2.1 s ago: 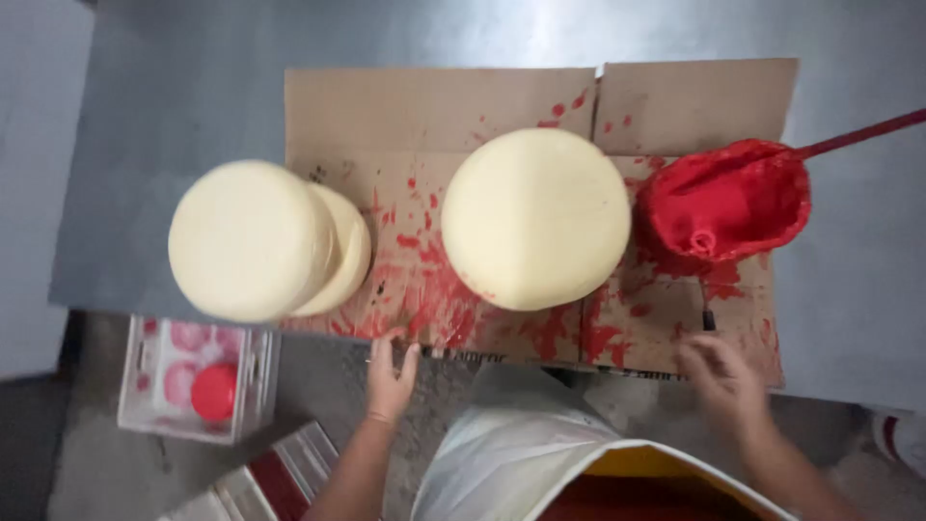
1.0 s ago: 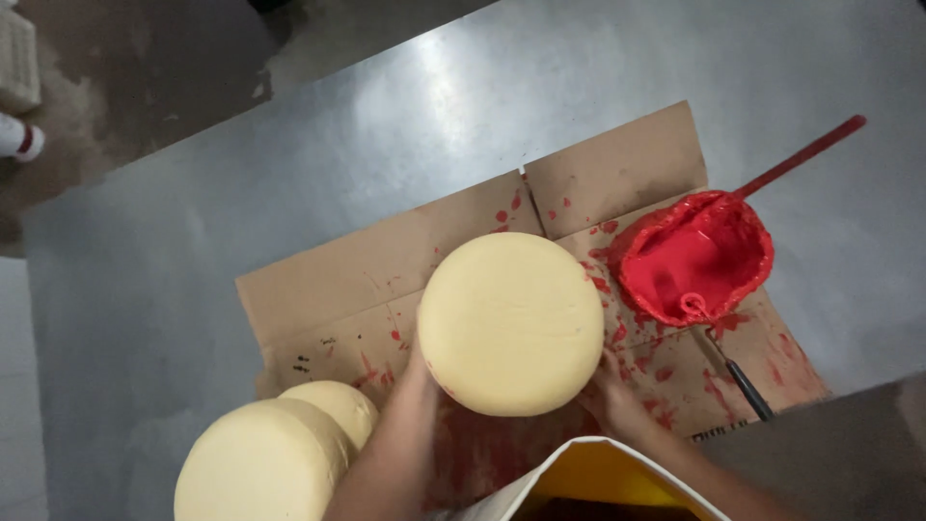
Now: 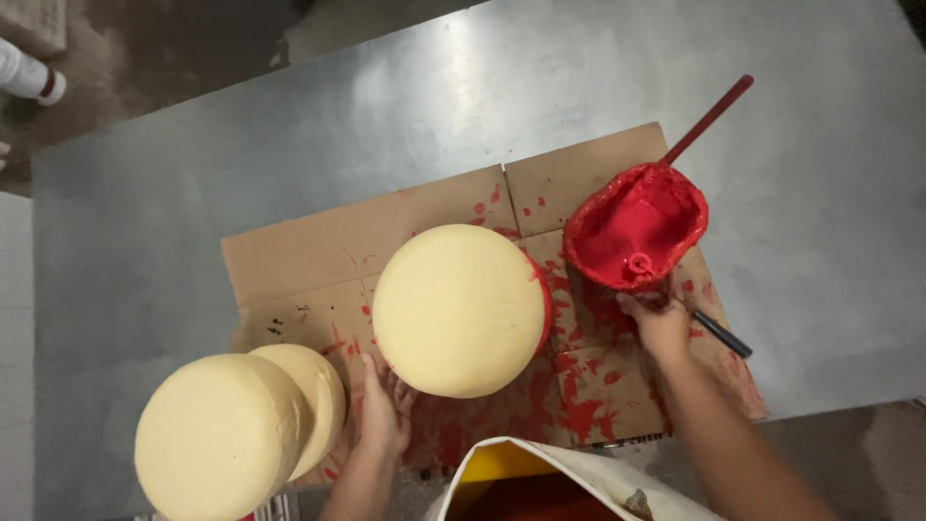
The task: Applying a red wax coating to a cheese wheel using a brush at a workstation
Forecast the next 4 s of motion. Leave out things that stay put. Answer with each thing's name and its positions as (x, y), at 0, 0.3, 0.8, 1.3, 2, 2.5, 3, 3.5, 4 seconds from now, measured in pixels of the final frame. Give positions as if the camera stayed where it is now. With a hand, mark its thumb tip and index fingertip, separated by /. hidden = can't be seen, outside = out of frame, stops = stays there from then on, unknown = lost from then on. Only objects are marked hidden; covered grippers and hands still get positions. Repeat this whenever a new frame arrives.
small paint roller with black handle: (666, 289) (666, 289) (666, 289) (666, 289) (677, 260) (642, 245) (685, 217) (674, 232) (694, 221)
left hand: (363, 357)/(398, 342) (381, 336)/(378, 321) (355, 330)/(396, 309) (425, 336)/(390, 299) (451, 310)/(405, 274) stops
right hand: (620, 296)/(657, 263) (614, 292)/(636, 279) (568, 347)/(566, 327) (678, 336)/(707, 275) (714, 289)/(713, 288) (662, 246)/(693, 261) (729, 241)/(729, 248) (716, 263)/(715, 264) (731, 254)/(724, 258)

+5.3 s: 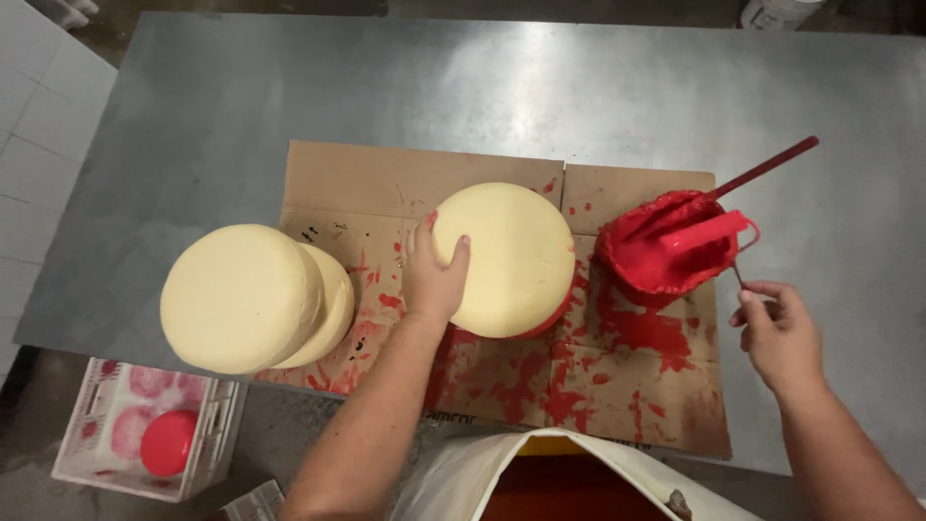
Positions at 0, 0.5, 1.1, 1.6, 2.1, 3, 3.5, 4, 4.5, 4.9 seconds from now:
pale yellow cheese wheel: (501, 259) (499, 259) (496, 261) (482, 265) (470, 268) (472, 269) (474, 268) stops
small paint roller with black handle: (728, 240) (614, 213) (545, 218) (578, 215) (583, 258) (569, 280) (569, 310) (556, 325) (570, 302) (566, 263)
left hand: (461, 239)/(435, 217) (447, 236)/(434, 217) (455, 240)/(430, 220) (439, 240)/(415, 221) (416, 247)/(400, 228) (422, 251)/(401, 231) (427, 251)/(404, 229) (427, 248)/(411, 228) (422, 248)/(401, 227) (430, 244)/(409, 224)
right hand: (746, 294)/(744, 292) (660, 275)/(658, 256) (595, 262)/(590, 243) (623, 272)/(622, 250) (617, 300)/(607, 287) (605, 323)/(595, 316) (610, 358)/(601, 349) (591, 383)/(581, 368) (585, 351)/(574, 348) (584, 305)/(576, 294)

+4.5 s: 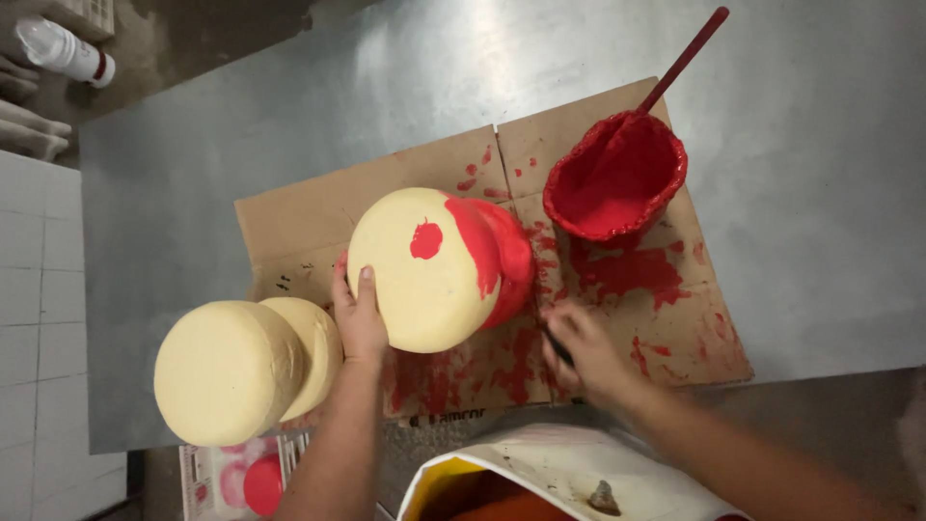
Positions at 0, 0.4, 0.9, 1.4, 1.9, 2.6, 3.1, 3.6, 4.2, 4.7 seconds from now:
small paint roller with black handle: (524, 275) (506, 237) (502, 221) (496, 239) (518, 252) (523, 304) (524, 312) (526, 282) (469, 198) (481, 204)
left hand: (363, 271)/(340, 256) (365, 267)/(343, 252) (376, 258)/(348, 248) (376, 255)/(347, 245) (375, 261)/(348, 248) (373, 261)/(346, 249) (374, 260)/(347, 247) (370, 267)/(345, 255) (377, 298)/(349, 306) (377, 302)/(348, 309)
right hand: (552, 320)/(542, 320) (537, 274)/(528, 265) (538, 269)/(530, 260) (535, 290)/(532, 272) (551, 305)/(544, 295) (555, 354)/(548, 349) (554, 365)/(545, 359) (564, 332)/(557, 321) (513, 242)/(508, 228) (520, 251)/(516, 234)

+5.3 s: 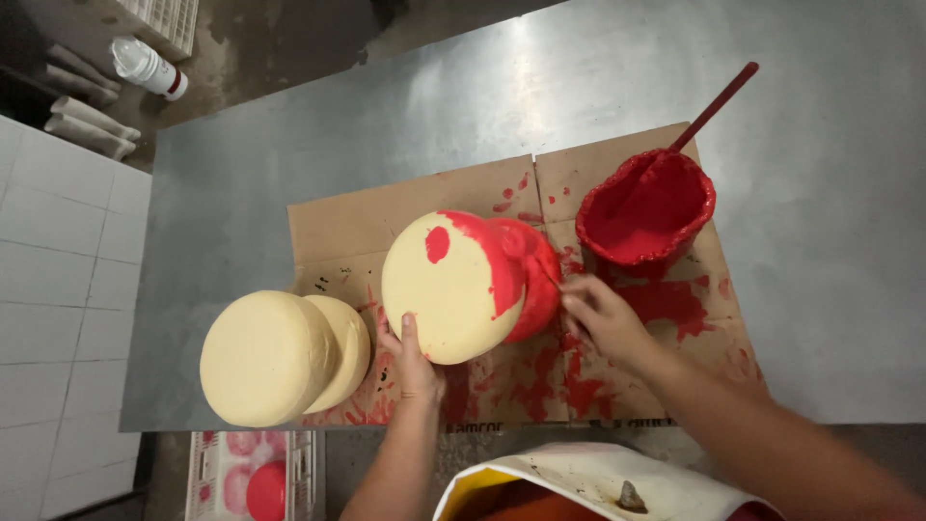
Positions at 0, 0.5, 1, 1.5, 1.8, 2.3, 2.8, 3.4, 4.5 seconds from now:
pale yellow cheese wheel: (454, 287) (453, 288) (454, 283) (455, 282) (465, 275) (468, 269) (465, 273) (456, 282) (457, 282)
small paint roller with black handle: (531, 258) (544, 317) (546, 310) (546, 301) (529, 237) (516, 224) (547, 245) (531, 244) (542, 256)
left hand: (404, 313)/(385, 314) (406, 322)/(390, 317) (410, 312)/(390, 313) (400, 287)/(395, 288) (415, 282)/(435, 296) (435, 291)/(444, 310) (396, 258)/(379, 266) (393, 270)/(376, 282) (394, 272)/(384, 278)
right hand: (568, 299)/(562, 291) (577, 364)/(571, 362) (574, 358)/(572, 349) (577, 350)/(576, 333) (557, 290)/(559, 273) (552, 270)/(549, 256) (575, 295)/(574, 281) (555, 287)/(552, 276) (564, 304)/(563, 293)

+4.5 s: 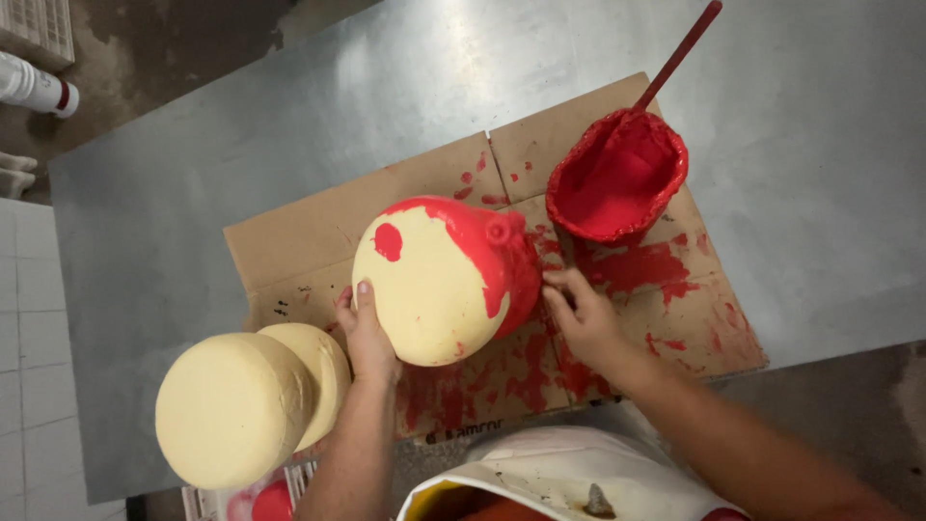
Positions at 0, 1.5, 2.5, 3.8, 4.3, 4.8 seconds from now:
pale yellow cheese wheel: (430, 282) (434, 277) (446, 276) (447, 277) (446, 280) (444, 283)
small paint roller with black handle: (517, 243) (522, 243) (578, 284) (537, 279) (538, 291) (542, 282)
left hand: (359, 286)/(348, 293) (364, 279)/(357, 287) (378, 280)/(376, 281) (401, 307)/(401, 297) (394, 312)/(404, 298) (393, 317)/(404, 302)
right hand: (548, 292)/(545, 279) (548, 294)/(547, 286) (611, 330)/(593, 329) (578, 335)/(561, 346) (574, 335)/(574, 364) (562, 310)/(566, 343)

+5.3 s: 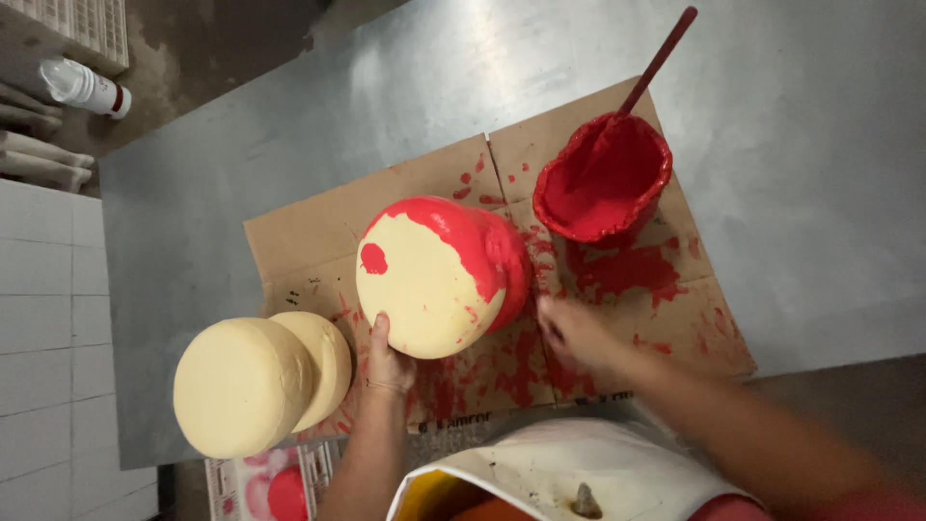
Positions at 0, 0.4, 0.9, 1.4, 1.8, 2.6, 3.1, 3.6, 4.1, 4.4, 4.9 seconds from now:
small paint roller with black handle: (514, 260) (506, 241) (504, 238) (475, 230) (507, 275) (521, 267) (518, 265) (527, 264) (530, 256) (527, 263) (520, 256)
left hand: (381, 306)/(395, 293) (383, 306)/(400, 292) (381, 305)/(398, 292) (383, 301)/(396, 289) (385, 300)/(396, 288) (384, 298)/(393, 285) (383, 298)/(393, 286) (385, 301)/(390, 288) (395, 302)/(389, 298) (410, 309)/(387, 325) (397, 305)/(386, 309)
right hand: (539, 302)/(548, 333) (533, 289)/(522, 298) (533, 287)/(532, 315) (517, 276)/(530, 281) (552, 317)/(569, 333) (553, 303)/(559, 340) (550, 308)/(556, 345) (547, 309)/(547, 338) (554, 298)/(556, 329) (566, 310)/(574, 320) (560, 305)/(574, 308)

